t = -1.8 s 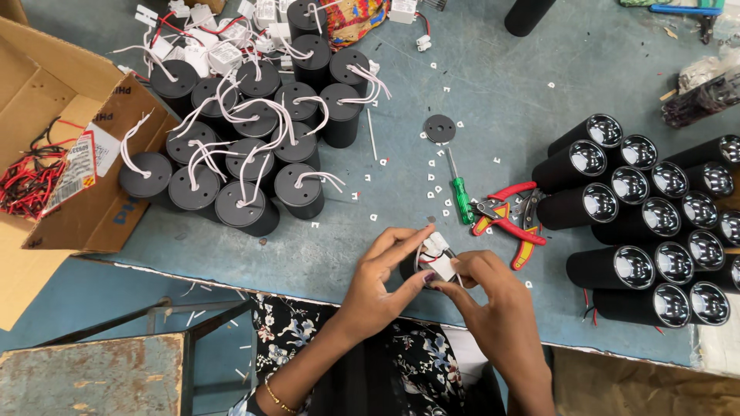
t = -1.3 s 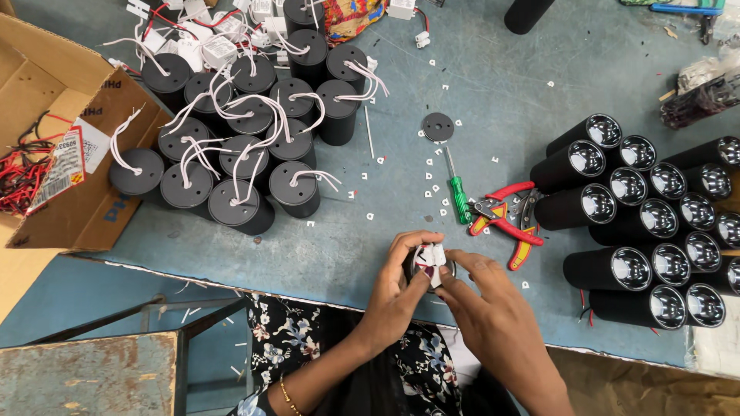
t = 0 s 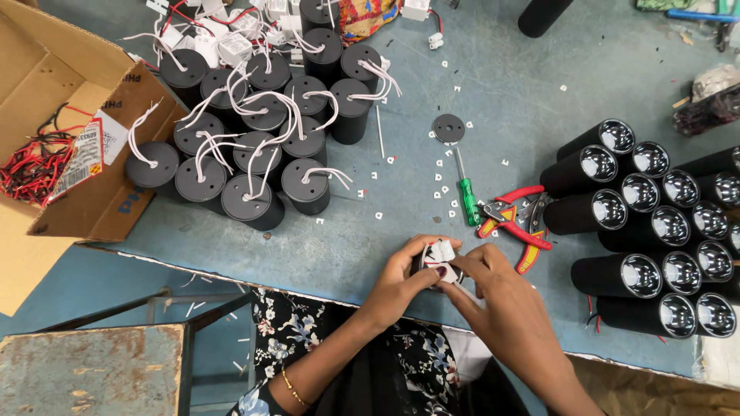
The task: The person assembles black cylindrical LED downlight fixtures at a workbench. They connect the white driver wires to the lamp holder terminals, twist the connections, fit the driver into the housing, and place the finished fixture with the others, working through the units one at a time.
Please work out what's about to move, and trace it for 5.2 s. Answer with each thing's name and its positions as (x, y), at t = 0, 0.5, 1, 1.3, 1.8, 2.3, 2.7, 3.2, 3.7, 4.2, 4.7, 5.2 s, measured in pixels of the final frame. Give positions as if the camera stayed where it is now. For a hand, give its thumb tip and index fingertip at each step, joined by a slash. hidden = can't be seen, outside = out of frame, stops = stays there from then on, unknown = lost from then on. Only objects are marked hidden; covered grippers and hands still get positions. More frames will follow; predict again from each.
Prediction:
white LED driver with wires and connector: (442, 266) (444, 269) (452, 266) (458, 268) (449, 272) (447, 273) (452, 273) (445, 273) (443, 269) stops
left hand: (442, 272)/(457, 242) (441, 297)/(436, 242) (444, 299)/(437, 243) (434, 286)/(426, 244) (429, 262)/(429, 251) (426, 265)/(426, 259) (430, 278)/(424, 268) (434, 272)/(425, 262) (437, 263)/(421, 253) (434, 277)/(427, 256) (435, 274)/(437, 243) (434, 273)/(433, 242)
right hand: (442, 289)/(452, 265) (436, 282)/(457, 268) (448, 280)/(460, 258) (453, 283)/(460, 258) (454, 293)/(453, 258) (451, 290)/(449, 258) (450, 289)/(454, 261) (450, 292)/(450, 271) (456, 289)/(450, 271) (450, 281)/(450, 268) (452, 276)/(452, 267) (455, 274)/(448, 263)

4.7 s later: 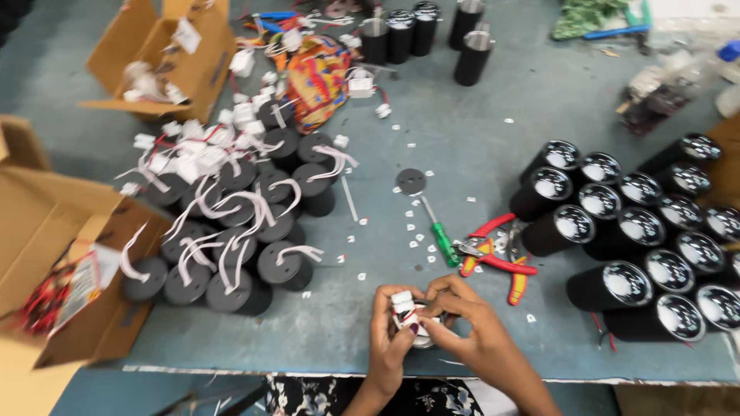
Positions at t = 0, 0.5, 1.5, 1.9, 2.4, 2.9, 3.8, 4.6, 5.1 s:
right hand: (425, 326)/(424, 317) (432, 322)/(425, 312) (433, 321)/(431, 316) (433, 320)/(432, 317) (434, 321)/(433, 316) (431, 320)/(434, 318) (428, 363)/(429, 316) (429, 359)/(426, 314) (435, 361)/(434, 320)

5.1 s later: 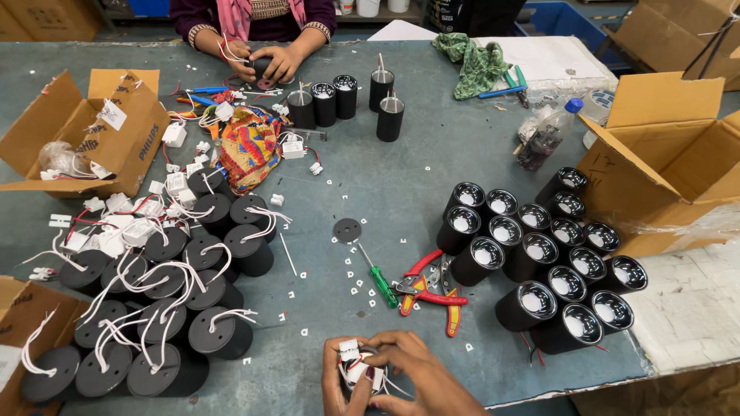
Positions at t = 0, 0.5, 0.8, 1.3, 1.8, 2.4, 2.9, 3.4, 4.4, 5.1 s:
black cylindrical light housing: (364, 371) (361, 372) (356, 372) (350, 372) (338, 374) (342, 375) (344, 374) (330, 379) (336, 376) (338, 378)
left hand: (363, 373)/(360, 345) (366, 372)/(356, 346) (368, 368)/(358, 350) (358, 374)/(346, 350) (366, 398)/(342, 372) (358, 390)/(332, 352) (339, 398)/(332, 363) (340, 398)/(332, 365) (334, 412)/(328, 359) (332, 390)/(333, 362)
right hand: (374, 407)/(370, 365) (362, 376)/(360, 359) (351, 367)/(357, 350) (360, 354)/(362, 343) (363, 359)/(363, 345) (360, 360)/(365, 346) (360, 355)/(360, 341) (359, 369)/(368, 355) (360, 360)/(361, 354) (357, 362)/(358, 346)

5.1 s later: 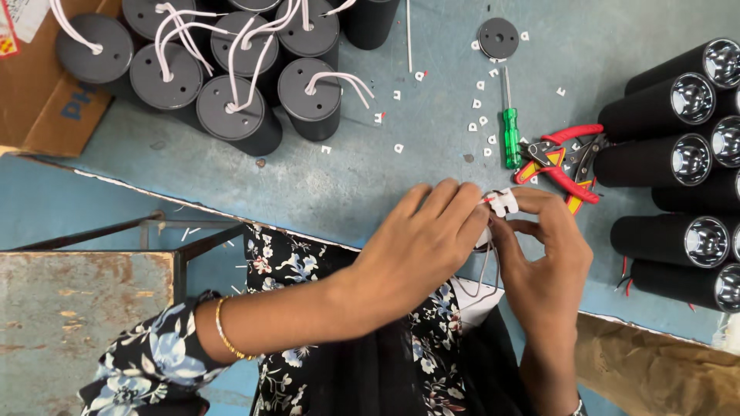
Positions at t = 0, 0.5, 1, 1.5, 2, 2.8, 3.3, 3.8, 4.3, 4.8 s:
black cylindrical light housing: (472, 228) (472, 228) (473, 229) (471, 229) (475, 228) (480, 224) (469, 225) (455, 220) (456, 218) (447, 219)
white LED driver with wires and connector: (482, 232) (479, 230) (483, 233) (477, 231) (479, 230) (486, 226) (472, 227) (466, 227) (463, 226) (458, 226)
left hand: (457, 236)/(473, 206) (442, 247)/(470, 202) (461, 234)/(473, 207) (445, 247)/(463, 206) (449, 241)/(459, 213) (457, 237)/(471, 208) (448, 238)/(458, 219) (443, 256)/(475, 205) (444, 256)/(474, 205) (444, 254)/(463, 203)
right hand: (493, 219)/(508, 202) (492, 235)/(495, 215) (492, 226)/(499, 211) (491, 218)/(499, 204) (500, 231)/(495, 201) (512, 236)/(526, 200) (505, 235)/(522, 221) (496, 236)/(515, 220) (489, 230)/(508, 214) (483, 224)/(499, 216)

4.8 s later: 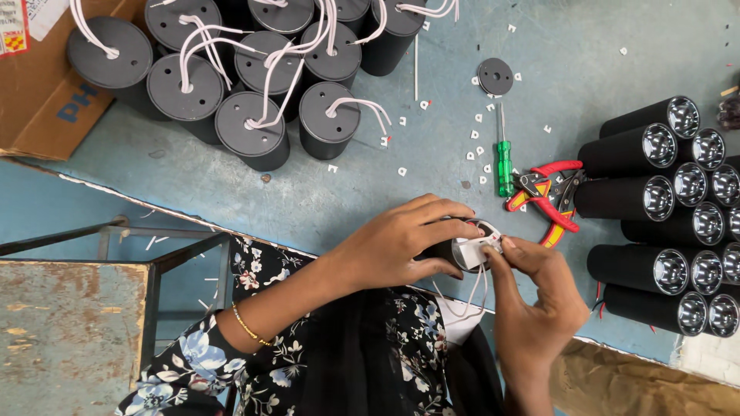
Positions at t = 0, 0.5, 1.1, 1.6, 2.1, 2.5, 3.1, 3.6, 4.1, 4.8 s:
left hand: (455, 278)/(478, 231) (455, 281)/(475, 234) (453, 285)/(492, 232) (455, 278)/(489, 235) (458, 278)/(482, 231) (473, 247)/(480, 223) (474, 233)/(469, 231) (475, 231)/(471, 223) (486, 227)/(477, 215) (475, 218)/(476, 208)
right hand: (492, 251)/(508, 244) (488, 260)/(502, 256) (489, 262)/(498, 261) (493, 255)/(505, 246) (491, 258)/(498, 245) (495, 252)/(501, 235) (492, 253)/(499, 240) (493, 253)/(496, 234) (493, 249)/(497, 228) (500, 255)/(503, 231)

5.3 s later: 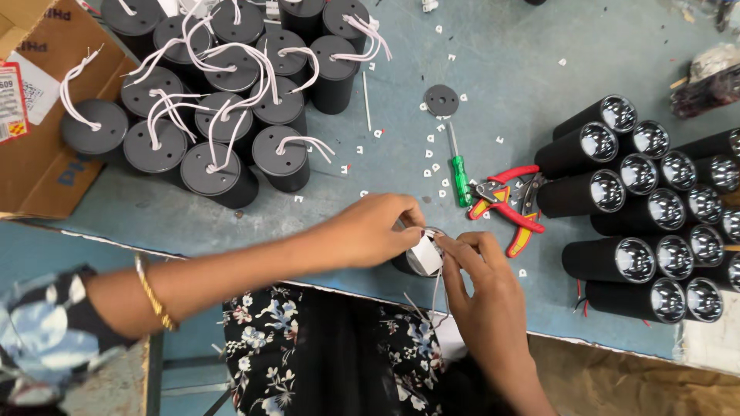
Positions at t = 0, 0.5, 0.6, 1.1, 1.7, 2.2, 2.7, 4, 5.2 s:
black cylindrical light housing: (419, 253) (422, 253) (425, 251) (416, 253) (411, 250) (408, 249) (406, 242) (409, 248) (416, 249)
white LED driver with wires and connector: (427, 254) (430, 257) (431, 254) (414, 250) (416, 248) (414, 250) (411, 243) (412, 248) (423, 255)
left hand: (421, 236)/(417, 227) (424, 240)/(417, 225) (422, 240)/(420, 222) (412, 262)/(407, 232) (413, 271)/(408, 231) (407, 277)/(405, 229) (405, 272)/(403, 222) (406, 275)/(407, 227) (418, 284)/(432, 233)
right hand: (442, 260)/(437, 234) (449, 262)/(444, 236) (450, 263)/(445, 237) (426, 283)/(433, 260) (423, 276)/(433, 250) (424, 267)/(426, 231) (423, 262)/(424, 223) (453, 284)/(436, 242) (443, 277)/(447, 234)

